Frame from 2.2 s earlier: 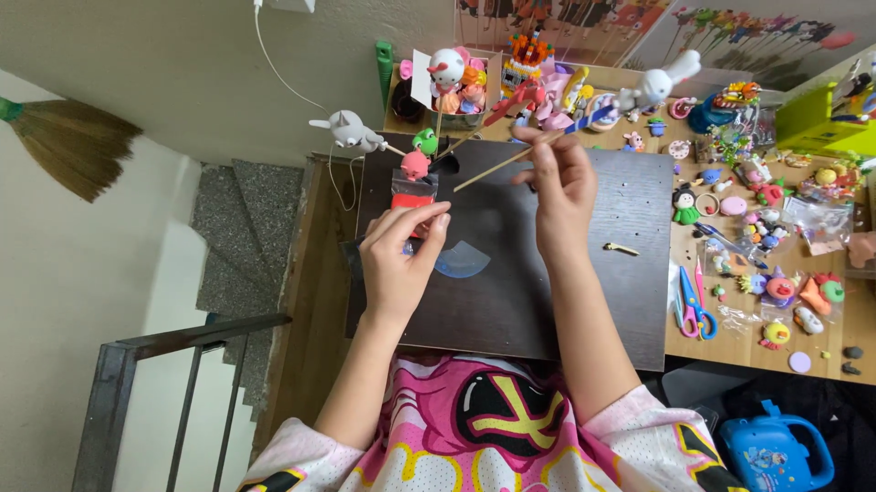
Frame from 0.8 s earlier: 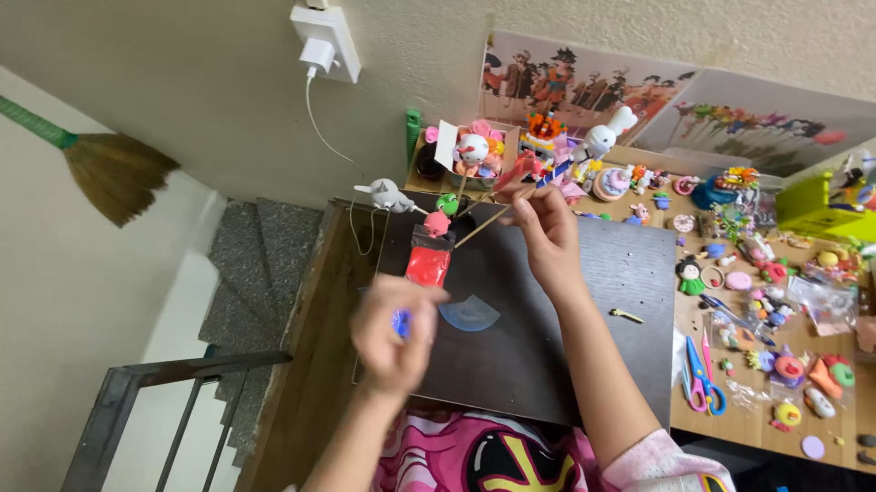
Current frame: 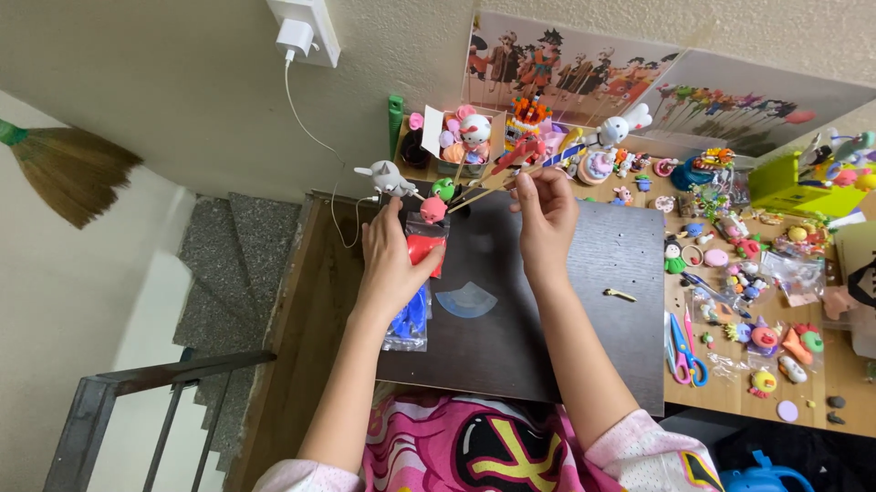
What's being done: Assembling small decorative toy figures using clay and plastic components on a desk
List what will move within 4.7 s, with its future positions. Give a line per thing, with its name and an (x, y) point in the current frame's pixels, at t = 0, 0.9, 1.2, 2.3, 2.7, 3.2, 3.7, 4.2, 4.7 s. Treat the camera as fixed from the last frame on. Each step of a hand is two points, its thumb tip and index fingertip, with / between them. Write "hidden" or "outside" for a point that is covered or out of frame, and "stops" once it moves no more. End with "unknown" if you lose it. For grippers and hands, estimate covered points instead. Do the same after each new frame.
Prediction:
white clay rabbit on a blue-striped stick: (598, 138) (600, 158) (582, 168) (524, 166) (504, 140) (503, 141) (497, 130) (500, 132) (508, 130)
left hand: (441, 253)/(397, 198) (447, 229)/(417, 164) (448, 225)/(435, 180) (446, 225)/(437, 194) (447, 225)/(437, 197) (448, 225)/(439, 199) (448, 224)/(442, 199) (448, 225)/(443, 202) (446, 226)/(444, 209)
right hand: (522, 176)/(526, 178) (521, 181)/(527, 189) (509, 187)/(515, 189) (488, 190)/(493, 191) (485, 174)/(487, 174) stops

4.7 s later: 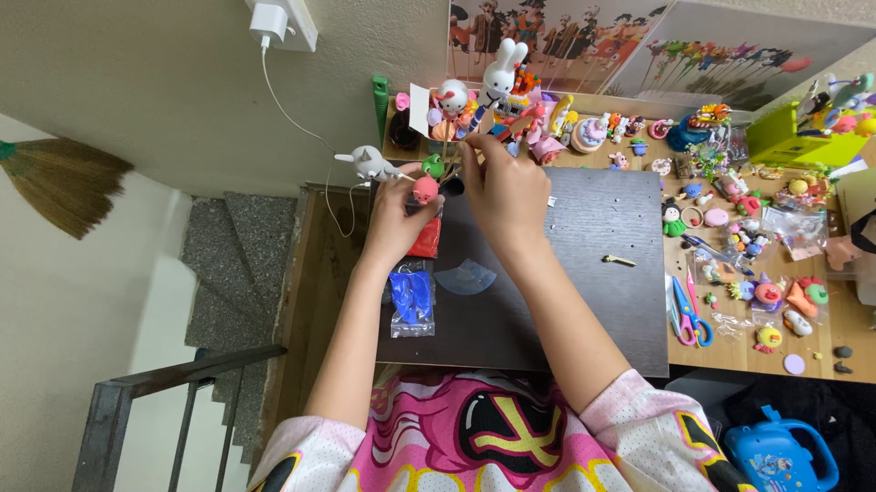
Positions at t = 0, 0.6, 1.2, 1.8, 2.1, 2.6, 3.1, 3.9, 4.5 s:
white clay rabbit on a blue-striped stick: (491, 96) (488, 104) (494, 104) (496, 109) (494, 108) (495, 99) (488, 93) (491, 92) (510, 94)

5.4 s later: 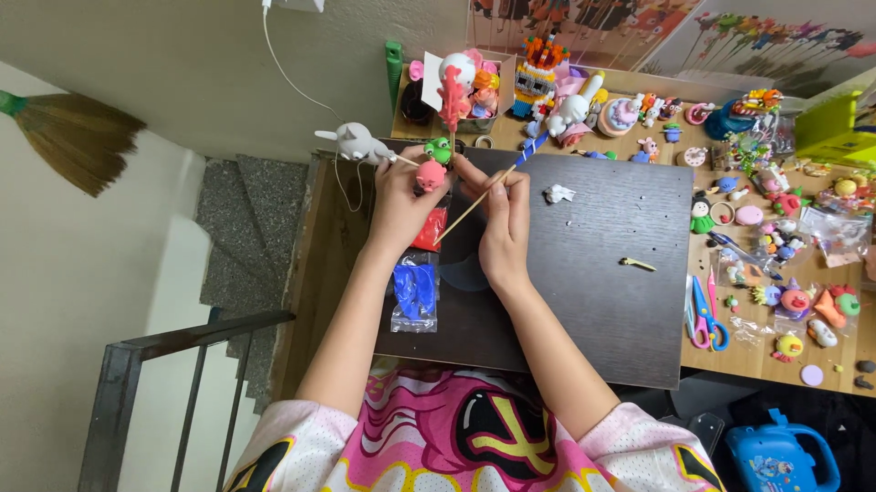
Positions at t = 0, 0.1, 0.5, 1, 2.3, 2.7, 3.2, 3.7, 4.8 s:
white clay rabbit on a blue-striped stick: (557, 123) (570, 122) (615, 95) (538, 88) (552, 93) (551, 95) (557, 106) stops
left hand: (450, 177)/(449, 160) (456, 172)/(450, 156) (457, 175)/(448, 158) (460, 176)/(450, 160) (460, 178)/(451, 161) (459, 179)/(451, 162) (461, 183)/(454, 159) (462, 188)/(452, 146) (571, 235)/(568, 217)
right hand: (497, 180)/(484, 184) (508, 180)/(495, 182) (533, 133)/(527, 138) (490, 137)/(492, 140) (468, 154)/(472, 148) (468, 155)/(467, 151) (467, 159)/(466, 153) (558, 232)/(559, 222) (678, 311)/(687, 313)

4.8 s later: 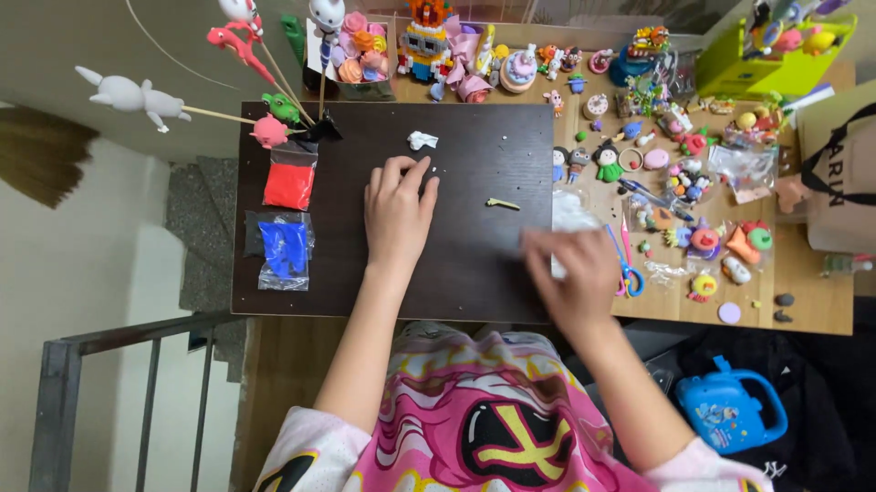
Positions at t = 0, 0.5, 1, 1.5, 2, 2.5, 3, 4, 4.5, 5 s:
left hand: (433, 181)/(427, 162) (469, 176)/(483, 168) (364, 177)/(380, 159) (318, 215)/(338, 200) (362, 231)/(376, 215) (395, 328)/(401, 293) (457, 216)/(461, 177) (421, 206)/(435, 177) (471, 211)/(488, 175) (460, 197)/(482, 172)
right hand: (529, 242)/(531, 242) (479, 139)/(474, 135) (379, 269)/(367, 246) (378, 290)/(345, 275) (463, 188)/(450, 161) (465, 325)/(460, 307) (491, 299)/(489, 286) (449, 221)/(460, 190) (542, 202)/(538, 188) (529, 206)/(522, 186)

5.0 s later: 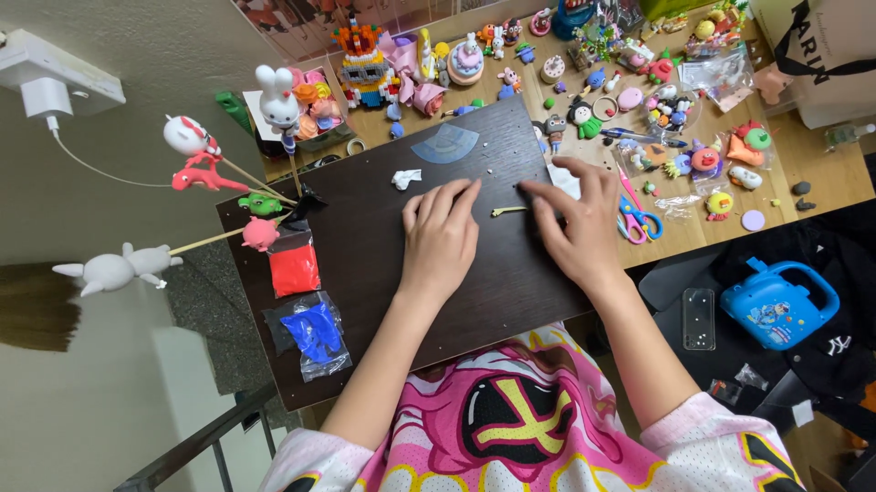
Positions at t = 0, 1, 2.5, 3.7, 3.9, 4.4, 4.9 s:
translucent blue fan-shaped scraper: (445, 144) (445, 144) (445, 144) (445, 144) (445, 144) (434, 157) (430, 197)
small crumpled white scrap: (405, 178) (405, 178) (405, 178) (405, 178) (405, 178) (405, 178) (393, 202)
left hand: (465, 215)/(478, 184) (482, 189)/(486, 165) (505, 176)/(492, 175) (456, 150)/(489, 174) (451, 163)/(461, 177) (473, 212)/(455, 184) (455, 254)/(434, 219)
right hand: (538, 201)/(524, 184) (521, 182)/(524, 176) (566, 219)/(562, 210) (486, 212)/(489, 210) (517, 171)/(524, 169) (505, 163)/(506, 158) (501, 166)/(501, 159)

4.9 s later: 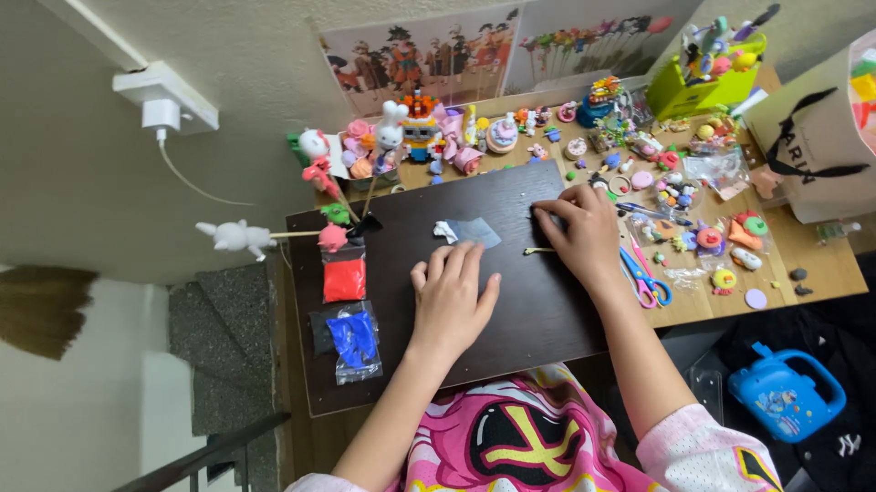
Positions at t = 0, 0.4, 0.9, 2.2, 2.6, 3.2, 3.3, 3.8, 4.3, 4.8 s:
left hand: (496, 278)/(480, 247) (19, 403)/(79, 356) (11, 236)/(52, 185) unknown
right hand: (538, 213)/(538, 207) (546, 207)/(546, 207) (542, 220)/(547, 216) (545, 217)/(553, 216) (627, 218)/(620, 215) outside outside outside outside outside

